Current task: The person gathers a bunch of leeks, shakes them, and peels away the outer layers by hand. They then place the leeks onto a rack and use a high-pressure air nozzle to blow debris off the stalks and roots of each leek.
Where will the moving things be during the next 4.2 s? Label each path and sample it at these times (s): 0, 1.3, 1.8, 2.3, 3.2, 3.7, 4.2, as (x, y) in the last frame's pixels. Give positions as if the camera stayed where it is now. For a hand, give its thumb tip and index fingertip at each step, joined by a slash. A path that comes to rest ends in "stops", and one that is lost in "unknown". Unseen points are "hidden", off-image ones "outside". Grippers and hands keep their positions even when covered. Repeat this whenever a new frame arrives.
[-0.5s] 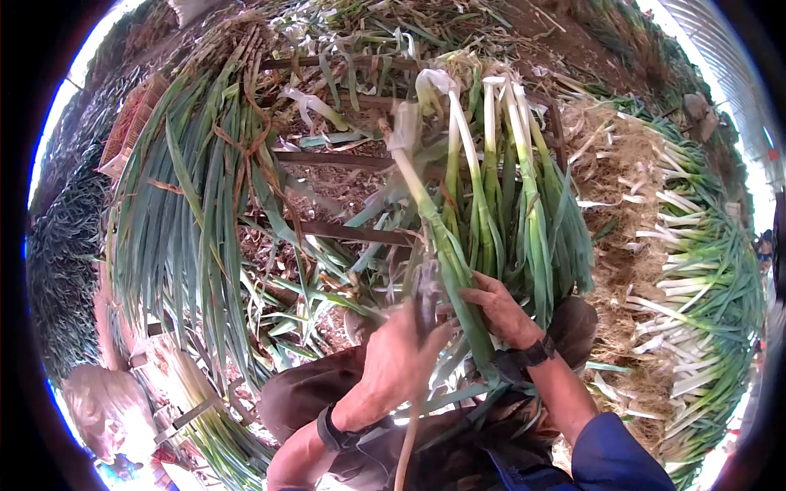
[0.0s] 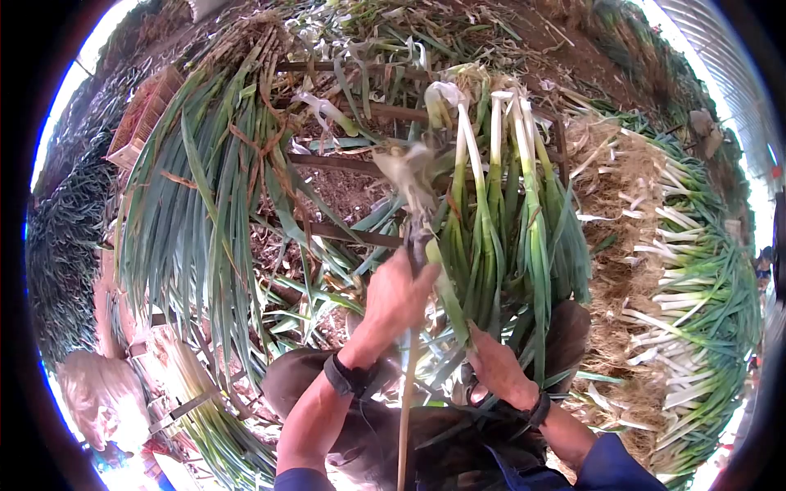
air nozzle with hose: (416, 243) (406, 219) (419, 226) (350, 260) (404, 308) (442, 292) hidden
single long leek: (442, 280) (468, 239) (497, 222) (487, 236) stops
left hand: (432, 263)/(412, 266) (432, 246)/(401, 234) (428, 257)/(391, 222) (363, 288)/(325, 249) (414, 319)/(393, 300) (486, 196)/(461, 185) (487, 176)/(467, 175)
right hand: (469, 351)/(467, 317) (493, 339)/(483, 323) (501, 285)/(508, 261) (502, 272)/(508, 237) (475, 403)/(475, 395) (558, 190)/(574, 180) (537, 208)/(555, 189)

